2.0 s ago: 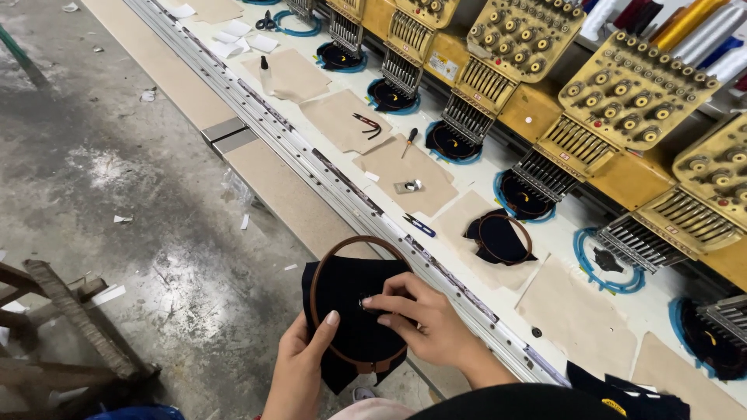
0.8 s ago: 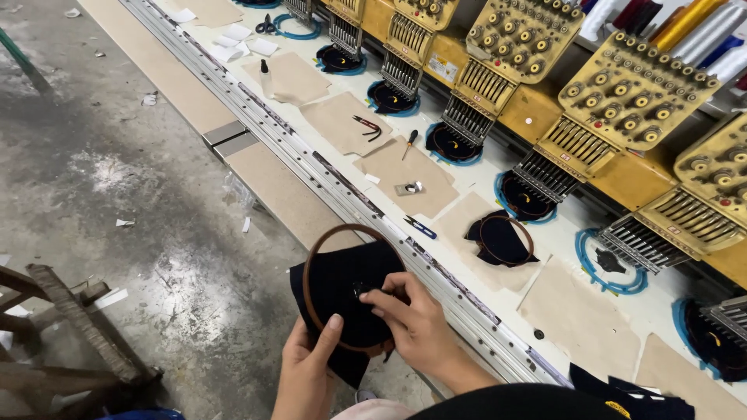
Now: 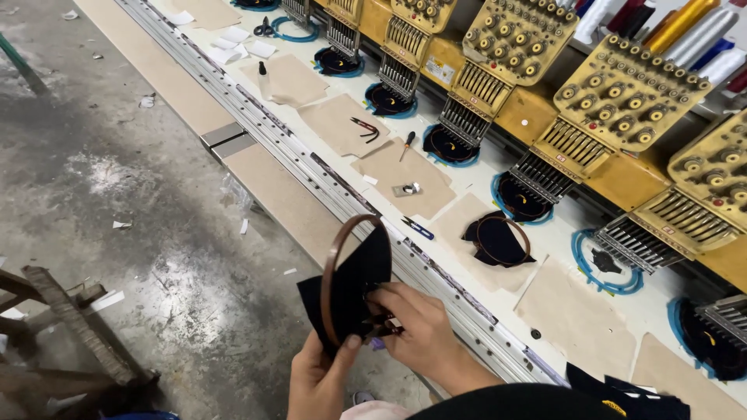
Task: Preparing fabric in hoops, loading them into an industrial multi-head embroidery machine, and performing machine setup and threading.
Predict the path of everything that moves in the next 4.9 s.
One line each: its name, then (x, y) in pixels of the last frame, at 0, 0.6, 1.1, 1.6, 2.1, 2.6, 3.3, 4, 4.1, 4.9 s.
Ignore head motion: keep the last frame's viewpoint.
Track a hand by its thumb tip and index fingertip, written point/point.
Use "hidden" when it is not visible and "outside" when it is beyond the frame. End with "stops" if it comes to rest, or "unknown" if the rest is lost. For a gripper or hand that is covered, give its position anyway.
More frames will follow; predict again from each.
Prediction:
red-handled thread snips: (383, 325) (397, 312) (399, 320) (393, 326) (380, 322) (395, 303) (398, 286) (384, 303) (388, 297) (384, 292)
left hand: (353, 336)/(349, 307) (349, 334)/(344, 303) (341, 329)/(340, 302) (335, 323)/(336, 297) (354, 337)/(352, 317) (332, 318)/(331, 290) (326, 313)/(332, 290) (346, 334)/(342, 311) (334, 329)/(333, 308) (314, 310)/(321, 285)
right hand: (373, 310)/(371, 295) (387, 319)/(381, 311) (377, 309)/(369, 290) (383, 313)/(364, 315) (381, 305)/(374, 298) (369, 298)/(367, 297) (374, 293)/(375, 300) (369, 310)/(370, 296) (369, 310)/(370, 305) (382, 294)/(353, 289)

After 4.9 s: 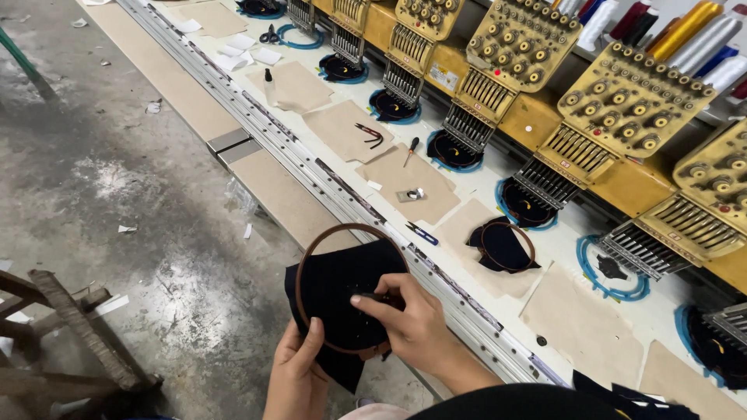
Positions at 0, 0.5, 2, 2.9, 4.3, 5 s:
brown embroidery hoop with black fabric: (350, 292) (349, 277) (343, 282) (334, 291) (353, 295) (354, 295)
left hand: (316, 317)/(322, 292) (321, 312)/(320, 282) (332, 347)/(324, 318) (301, 310)/(316, 305) (312, 314)/(329, 300) (314, 314)/(328, 303)
right hand: (384, 301)/(354, 296) (420, 242)/(412, 231) (417, 264)/(410, 230) (380, 303)/(374, 277) (371, 307)/(354, 302) (373, 304)/(355, 300)

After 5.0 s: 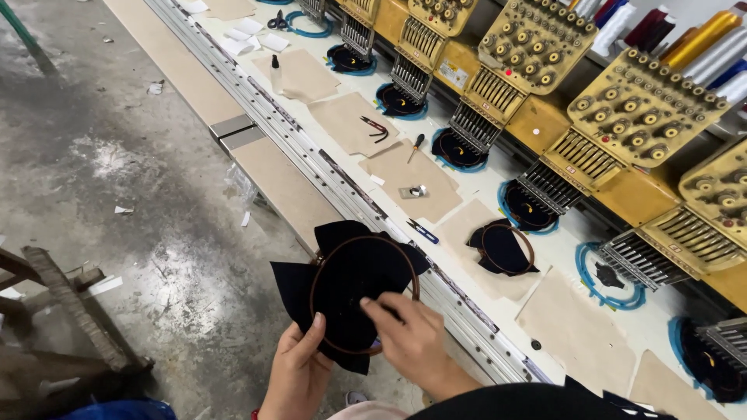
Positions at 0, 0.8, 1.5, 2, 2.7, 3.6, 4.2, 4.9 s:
brown embroidery hoop with black fabric: (362, 295) (355, 291) (352, 295) (354, 298) (355, 294) (344, 296) (357, 303) (356, 300)
left hand: (321, 312)/(335, 302) (318, 311)/(331, 296) (317, 310)/(330, 297) (318, 315)/(331, 296) (319, 313)/(329, 296) (311, 316)/(321, 298) (330, 327)/(336, 301) (330, 324)/(339, 308)
right hand: (382, 306)/(365, 301) (369, 308)/(373, 278) (374, 296)/(365, 271) (372, 299)/(354, 300) (364, 307)/(369, 277) (380, 308)/(382, 320) (363, 303)/(362, 299) (374, 302)/(363, 296)

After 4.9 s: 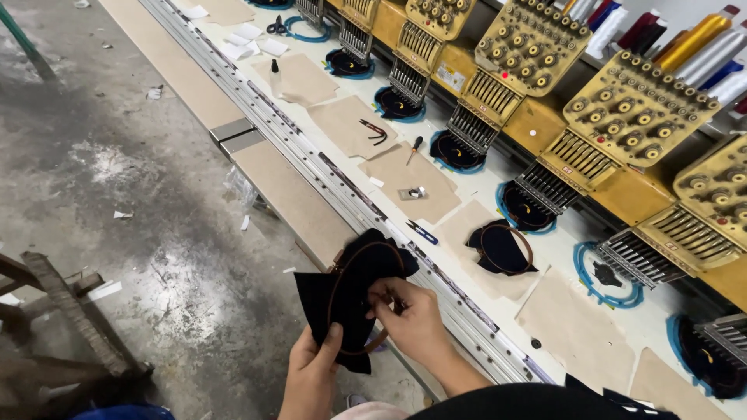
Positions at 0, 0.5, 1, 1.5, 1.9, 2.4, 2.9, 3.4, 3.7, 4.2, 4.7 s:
brown embroidery hoop with black fabric: (362, 299) (366, 292) (363, 292) (355, 289) (334, 284) (272, 283) (195, 257) (176, 147) (201, 114) (238, 75) (234, 67)
red-handled thread snips: (394, 304) (397, 309) (399, 313) (358, 308) (327, 305) (290, 301) (219, 250) (198, 140) (207, 91) (245, 64) (249, 100)
left hand: (337, 323)/(345, 307) (352, 327)/(357, 306) (332, 316)/(339, 295) (319, 316)/(327, 292) (293, 311)/(302, 284) (232, 305)/(247, 285) (149, 283)/(167, 265) (133, 164)/(147, 154) (162, 124)/(175, 121) (199, 68)/(219, 67) (198, 81)/(221, 61)
right hand: (380, 301)/(369, 294) (374, 306)/(371, 298) (373, 308)/(364, 281) (378, 317)/(359, 317) (357, 302)/(335, 287) (286, 300)/(284, 289) (200, 253)/(186, 231) (180, 144)/(170, 128) (204, 97)/(193, 77) (235, 66)/(229, 55) (237, 97)/(266, 85)

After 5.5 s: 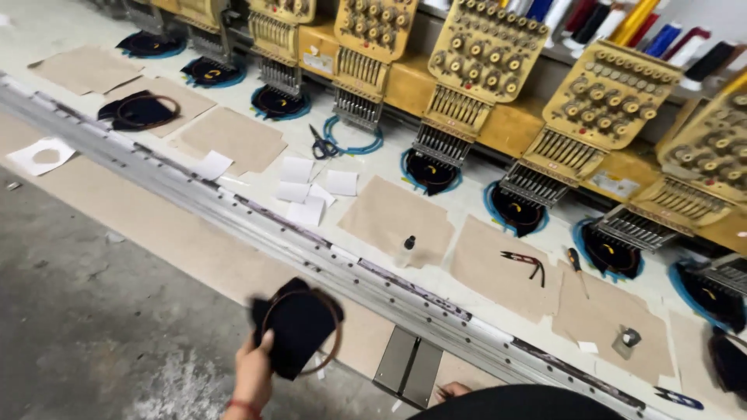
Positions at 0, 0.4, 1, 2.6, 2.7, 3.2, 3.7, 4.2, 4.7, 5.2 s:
brown embroidery hoop with black fabric: (300, 329) (290, 326) (310, 341) (27, 169) (42, 149) (65, 62) hidden hidden hidden hidden
red-handled thread snips: (445, 393) (463, 392) (419, 357) (123, 155) (153, 160) (193, 193) (215, 173) (234, 156) (248, 125) (247, 121)
left hand: (272, 333)/(268, 320) (258, 329)/(260, 324) (274, 350)/(276, 338) outside (4, 133)/(7, 146) (74, 57)/(74, 56) (241, 36)/(246, 33) (258, 22)/(260, 24) (240, 101)/(235, 100) (240, 98)/(235, 97)
right hand: (435, 395)/(437, 398) (456, 389)/(461, 376) (410, 353)/(404, 355) (97, 141)/(97, 147) (130, 146)/(132, 156) (181, 167)/(183, 173) (238, 176)/(240, 183) (225, 133)/(224, 136) (237, 105)/(247, 106) (235, 104)/(239, 104)

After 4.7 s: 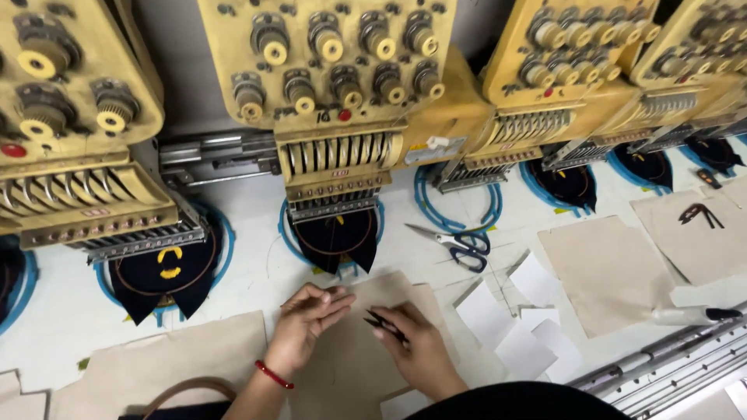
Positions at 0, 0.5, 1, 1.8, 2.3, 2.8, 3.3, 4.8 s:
red-handled thread snips: (389, 328) (363, 317) (361, 344) stops
left hand: (329, 299)/(322, 305) (332, 298)/(328, 304) (345, 284)/(342, 282) (336, 202)/(346, 200) (336, 195)/(344, 196) (330, 264)/(331, 265) (346, 224)/(345, 218) (339, 216)/(345, 214)
right hand: (377, 330)/(374, 309) (350, 319)/(346, 311) (346, 283)/(336, 273) (347, 192)/(344, 192) (344, 187)/(343, 188) (338, 276)/(329, 261) (355, 204)/(353, 201) (347, 204)/(342, 201)

